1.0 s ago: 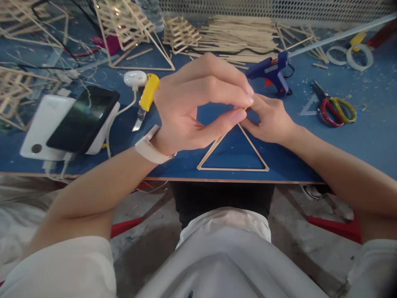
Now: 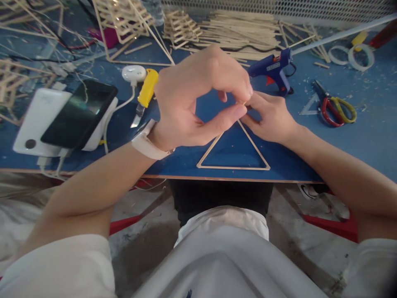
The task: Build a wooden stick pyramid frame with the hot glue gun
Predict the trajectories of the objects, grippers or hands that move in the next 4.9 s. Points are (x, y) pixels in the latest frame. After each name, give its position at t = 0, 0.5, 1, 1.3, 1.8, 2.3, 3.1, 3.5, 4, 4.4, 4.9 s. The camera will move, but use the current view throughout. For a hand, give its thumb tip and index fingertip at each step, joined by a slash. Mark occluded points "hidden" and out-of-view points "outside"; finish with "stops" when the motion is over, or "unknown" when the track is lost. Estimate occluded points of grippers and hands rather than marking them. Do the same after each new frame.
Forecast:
left hand: (246, 104)/(245, 102) (243, 103)/(252, 102) (235, 99)/(250, 100) (239, 104)/(250, 103) (235, 101)/(252, 104) (241, 107)/(249, 104) (236, 101)/(244, 100) (245, 113)/(243, 110) (221, 104)/(257, 90) (236, 111)/(256, 99) (280, 141)/(306, 75)

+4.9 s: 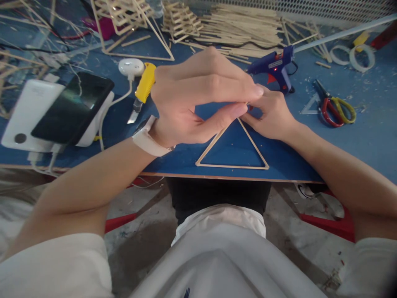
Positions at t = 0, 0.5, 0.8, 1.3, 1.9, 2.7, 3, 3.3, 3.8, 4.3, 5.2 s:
wooden stick pyramid frame: (234, 143) (234, 143) (234, 144) (234, 144) (234, 144) (234, 144) (235, 145) (234, 145) (232, 143) (229, 142) (228, 133)
left hand: (286, 139)/(313, 70) (244, 108)/(265, 100) (245, 103)/(260, 98) (244, 104)/(256, 99) (244, 101)/(254, 97) (246, 105)/(256, 100) (245, 103)/(257, 106) (246, 98)/(254, 104) (247, 102)/(255, 105) (244, 100)/(252, 97) (229, 77)/(243, 85)
right hand: (237, 114)/(233, 110) (238, 113)/(233, 111) (237, 113)/(233, 111) (238, 112)/(234, 111) (238, 111)/(233, 112) (244, 123)/(250, 128) (241, 123)/(239, 119) (240, 122)/(241, 122) (241, 123)/(250, 129) (241, 123)/(253, 128) (242, 104)/(235, 100)

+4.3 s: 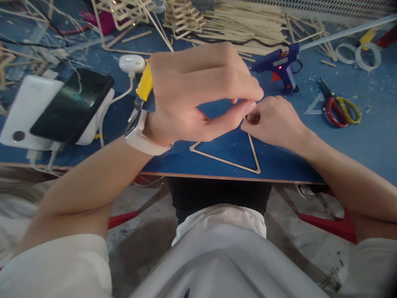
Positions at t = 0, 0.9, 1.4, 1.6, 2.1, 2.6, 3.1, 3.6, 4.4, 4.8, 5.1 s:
wooden stick pyramid frame: (231, 142) (231, 133) (226, 126) (224, 123) (224, 123) (224, 123) (224, 123) stops
left hand: (249, 99)/(258, 97) (234, 75)/(249, 83) (231, 61)/(248, 68) (219, 59)/(243, 61) (221, 58)/(239, 55) (226, 54)/(239, 55) (228, 54)/(241, 55) (226, 56)/(243, 56) (224, 62)/(243, 57) (222, 64)/(243, 66) (223, 59)/(241, 59)
right hand: (244, 122)/(255, 128) (246, 103)/(238, 99) (246, 100)/(239, 98) (249, 100)/(242, 99) (247, 101)/(242, 97) (248, 99)/(242, 94) (249, 99)/(241, 97) (249, 98)/(243, 97) (249, 99)/(242, 95) (229, 164)/(225, 170) (227, 171)/(224, 171)

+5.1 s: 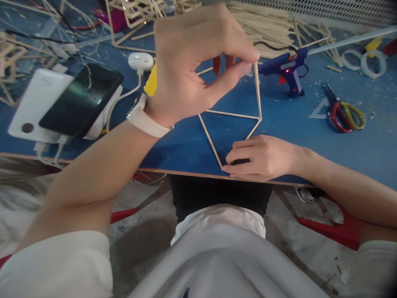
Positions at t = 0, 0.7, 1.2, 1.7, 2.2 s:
wooden stick pyramid frame: (230, 123) (230, 122) (231, 122) (231, 120) (239, 122)
left hand: (237, 62)/(254, 63) (233, 62)/(255, 67) (234, 62)/(255, 69) (239, 70)/(255, 66) (256, 101)/(245, 82)
right hand: (232, 172)/(228, 172) (232, 174)/(228, 172) (241, 163)/(240, 164) (265, 125)/(265, 117) (269, 118)/(281, 115)

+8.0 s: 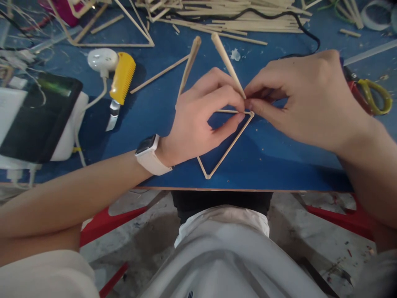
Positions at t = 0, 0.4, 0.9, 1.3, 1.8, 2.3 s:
left hand: (243, 111)/(243, 111) (241, 111)/(237, 110) (200, 69)/(198, 34) (231, 106)/(215, 19) (201, 75)/(201, 36) (192, 40)/(200, 31)
right hand: (257, 99)/(248, 104) (254, 99)/(248, 108) (250, 99)/(244, 108) (248, 99)/(241, 108) (245, 101)/(240, 108) (247, 139)/(240, 146)

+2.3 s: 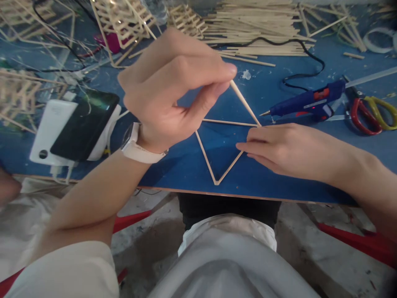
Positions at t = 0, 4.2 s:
left hand: (217, 73)/(222, 66) (216, 127)/(252, 65)
right hand: (256, 149)/(248, 155) (263, 119)/(257, 123)

